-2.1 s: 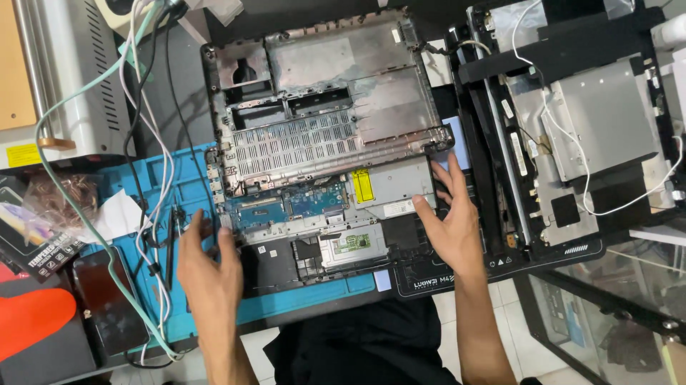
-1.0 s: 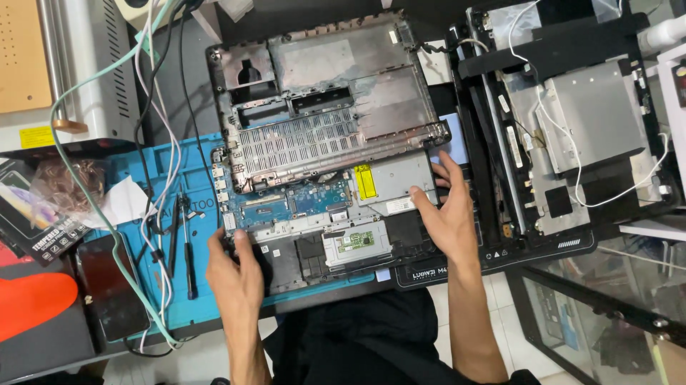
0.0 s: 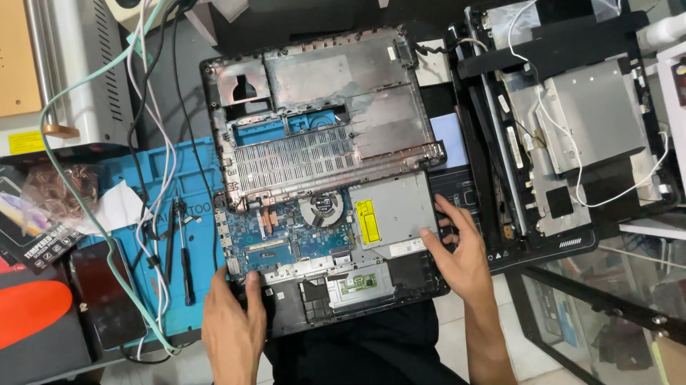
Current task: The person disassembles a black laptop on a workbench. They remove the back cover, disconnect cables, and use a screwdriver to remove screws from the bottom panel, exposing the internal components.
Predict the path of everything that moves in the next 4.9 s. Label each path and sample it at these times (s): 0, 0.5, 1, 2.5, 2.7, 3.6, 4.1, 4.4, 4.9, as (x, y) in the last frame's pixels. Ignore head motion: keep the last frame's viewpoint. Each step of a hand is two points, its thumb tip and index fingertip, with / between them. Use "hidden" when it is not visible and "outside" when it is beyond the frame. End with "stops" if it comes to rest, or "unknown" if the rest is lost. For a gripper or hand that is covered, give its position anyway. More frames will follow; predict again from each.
open laptop body with blue motherboard: (331, 244) (338, 242) (338, 242) (338, 242) (338, 242) (335, 243) (339, 243) (340, 246) (334, 229)
laptop bottom cover: (322, 118) (327, 115) (336, 104) (334, 69) (333, 72) (328, 84) stops
left hand: (253, 275)/(224, 266) (223, 218)/(215, 222) (244, 168)/(230, 160) (242, 124)/(228, 118) (244, 130)/(228, 125) (245, 262)/(224, 253) (254, 271)/(227, 265) (253, 271)/(227, 265) (242, 261)/(212, 251)
right hand: (423, 233)/(438, 198) (434, 156)/(449, 134) (438, 155)/(449, 130) (423, 139)/(442, 107) (423, 137)/(443, 107) (414, 207)/(443, 173) (417, 217)/(441, 182) (420, 218)/(432, 192) (431, 203)/(440, 173)

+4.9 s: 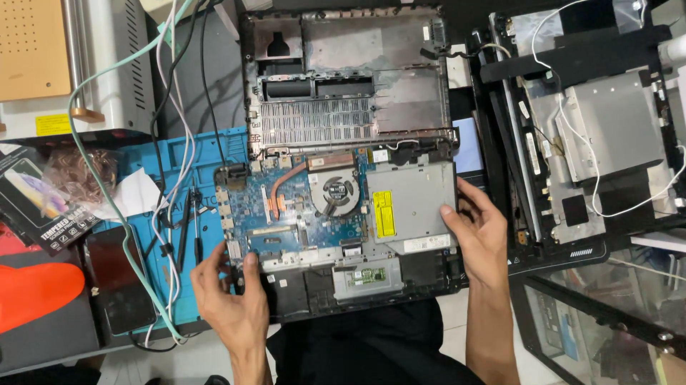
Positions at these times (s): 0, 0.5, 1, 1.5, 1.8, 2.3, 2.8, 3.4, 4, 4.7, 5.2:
open laptop body with blue motherboard: (343, 230) (340, 205) (339, 206) (341, 204) (341, 205) (342, 202) (343, 203) (342, 202) stops
thin black cable: (217, 135) (217, 135) (217, 135) (217, 135) (217, 135) (196, 141) (191, 159) (165, 175) (194, 160) stops
black-handled screwdriver: (198, 241) (198, 241) (198, 241) (198, 241) (198, 241) (198, 241) (198, 241) (198, 241) (198, 241) (187, 252) (190, 244)
left hand: (252, 256)/(222, 244) (249, 226)/(222, 214) (221, 222)/(218, 218) (215, 186)/(216, 185) (215, 178)/(226, 175) (207, 174)/(210, 186) (207, 253)/(216, 266) (150, 317)/(139, 329) (199, 275)/(187, 270) (209, 262)/(196, 260) (202, 254)/(196, 253)
right hand: (444, 209)/(454, 180) (434, 185)/(445, 155) (426, 181)/(442, 153) (424, 175)/(443, 149) (425, 177)/(442, 149) (425, 175)/(443, 148) (424, 176)/(441, 148) (422, 174)/(439, 146) (380, 199)/(393, 167) (342, 210)/(341, 182) (340, 213)/(337, 178)

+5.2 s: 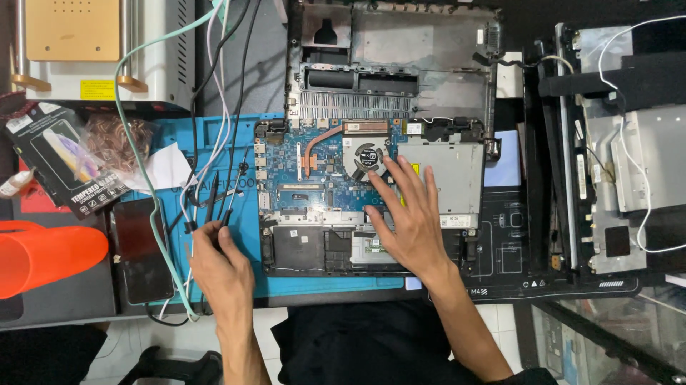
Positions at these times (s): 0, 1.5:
black-handled screwdriver: (226, 219) (291, 210)
left hand: (224, 230)/(218, 228) (255, 221)/(275, 197)
right hand: (369, 210)/(372, 174) (361, 199)/(368, 157)

